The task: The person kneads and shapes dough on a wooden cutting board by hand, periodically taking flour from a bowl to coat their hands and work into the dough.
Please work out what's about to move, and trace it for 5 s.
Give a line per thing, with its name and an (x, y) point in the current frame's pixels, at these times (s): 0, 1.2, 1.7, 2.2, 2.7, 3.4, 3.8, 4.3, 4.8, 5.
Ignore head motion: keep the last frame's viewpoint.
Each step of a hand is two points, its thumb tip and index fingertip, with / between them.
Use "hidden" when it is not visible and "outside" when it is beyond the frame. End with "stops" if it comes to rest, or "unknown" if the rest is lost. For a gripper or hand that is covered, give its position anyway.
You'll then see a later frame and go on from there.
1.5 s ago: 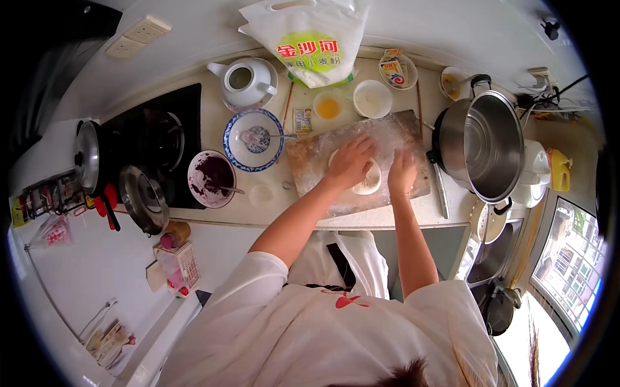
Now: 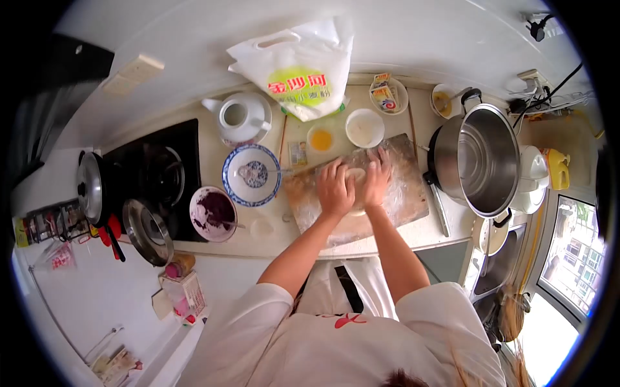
pale lump of dough: (356, 188) (345, 182) (347, 190) (344, 209) (359, 207) (347, 198) (344, 210) (350, 195) stops
left hand: (350, 175)/(348, 165) (369, 161)/(365, 157) (332, 171)/(329, 165) (344, 181)/(343, 183) (359, 191)/(356, 188) (369, 168)/(362, 162) (351, 220)/(347, 212) (377, 186)/(376, 179) (380, 175)/(375, 177) (333, 177)/(329, 166)
right hand: (369, 164)/(370, 153) (375, 178)/(372, 176) (357, 194)/(373, 192) (348, 209)/(355, 207) (356, 226)/(371, 193) (347, 213)/(374, 187) (347, 222)/(371, 196) (348, 220)/(373, 198) (354, 219)/(379, 196) (359, 211)/(388, 190)

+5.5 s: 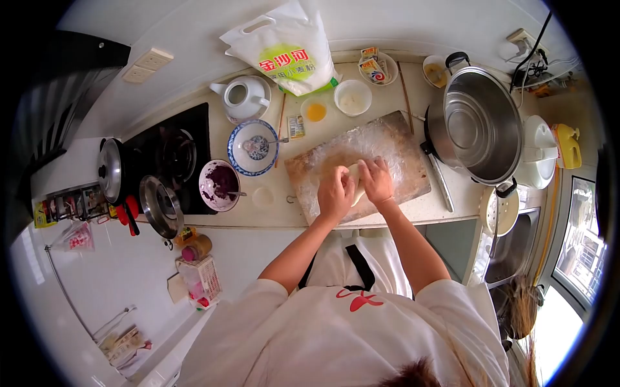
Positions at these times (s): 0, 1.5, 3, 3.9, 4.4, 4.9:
pale lump of dough: (355, 183) (307, 173) (295, 186) (341, 185) (344, 178) (337, 181)
left hand: (354, 181)/(347, 172) (301, 192)/(290, 177) (301, 181)/(288, 166) (355, 206)/(340, 169) (345, 177)/(332, 151) (321, 166)/(327, 163)
right hand: (362, 164)/(363, 160) (356, 104)/(356, 102) unknown

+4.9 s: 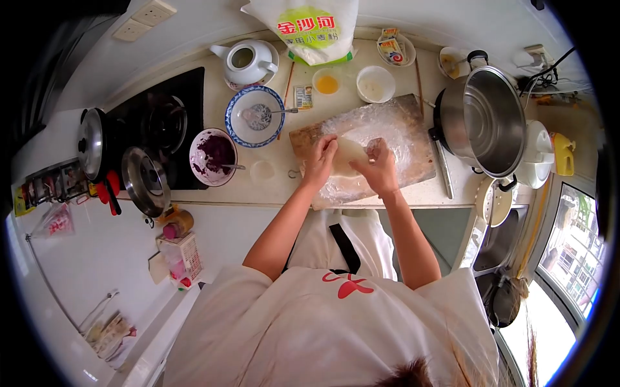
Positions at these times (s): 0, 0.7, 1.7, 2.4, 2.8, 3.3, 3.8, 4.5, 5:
pale lump of dough: (349, 158) (363, 164) (350, 150) (330, 170) (344, 121) (357, 156) (344, 167) (363, 148) (358, 165)
left hand: (333, 141)/(338, 138) (356, 158)/(347, 142) (355, 161)/(338, 138) (328, 140)/(317, 127) (354, 111)/(350, 104) (353, 151)/(343, 141) (340, 155)/(337, 150) (366, 127)/(358, 118) (367, 160)/(348, 142)
right hand: (352, 160)/(364, 149) (367, 128)/(371, 133) (360, 113)/(362, 122) (336, 156)/(338, 132) (351, 123)/(354, 106) (391, 133)/(388, 141) (340, 148)/(350, 130) (370, 113)/(369, 111) (368, 115)/(362, 129)

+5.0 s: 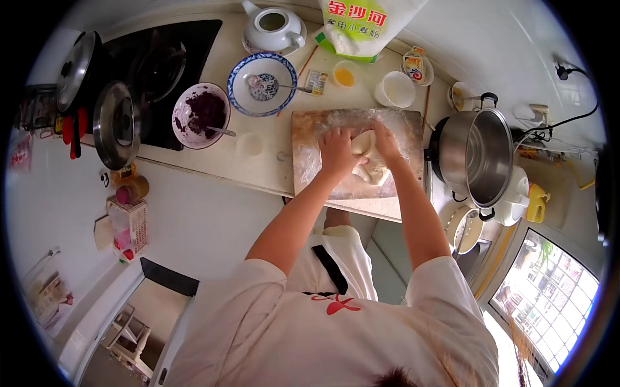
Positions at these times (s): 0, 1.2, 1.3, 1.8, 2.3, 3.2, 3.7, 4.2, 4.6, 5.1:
pale lump of dough: (368, 160) (360, 151) (360, 151) (362, 158) (392, 183) (392, 183) (363, 168) (366, 134) (366, 147) (360, 170)
small white flour bowl: (396, 90) (396, 90) (396, 90) (380, 92) stops
left hand: (365, 161)/(351, 138) (350, 146)/(339, 139) (351, 144)/(339, 137) (349, 144)/(339, 141) (391, 108)/(399, 111) (397, 130)/(398, 134) (347, 157)/(341, 142) (359, 123)/(350, 119) (375, 122)/(369, 119) (358, 148)/(361, 142)
right hand: (377, 119)/(364, 131) (381, 89)/(380, 90) (380, 92)/(378, 92) (393, 96)/(390, 97) (424, 119)/(413, 105) (408, 117)/(409, 106) (367, 140)/(366, 157) (356, 127)/(372, 115) (373, 122)/(383, 119) (374, 122)/(369, 134)

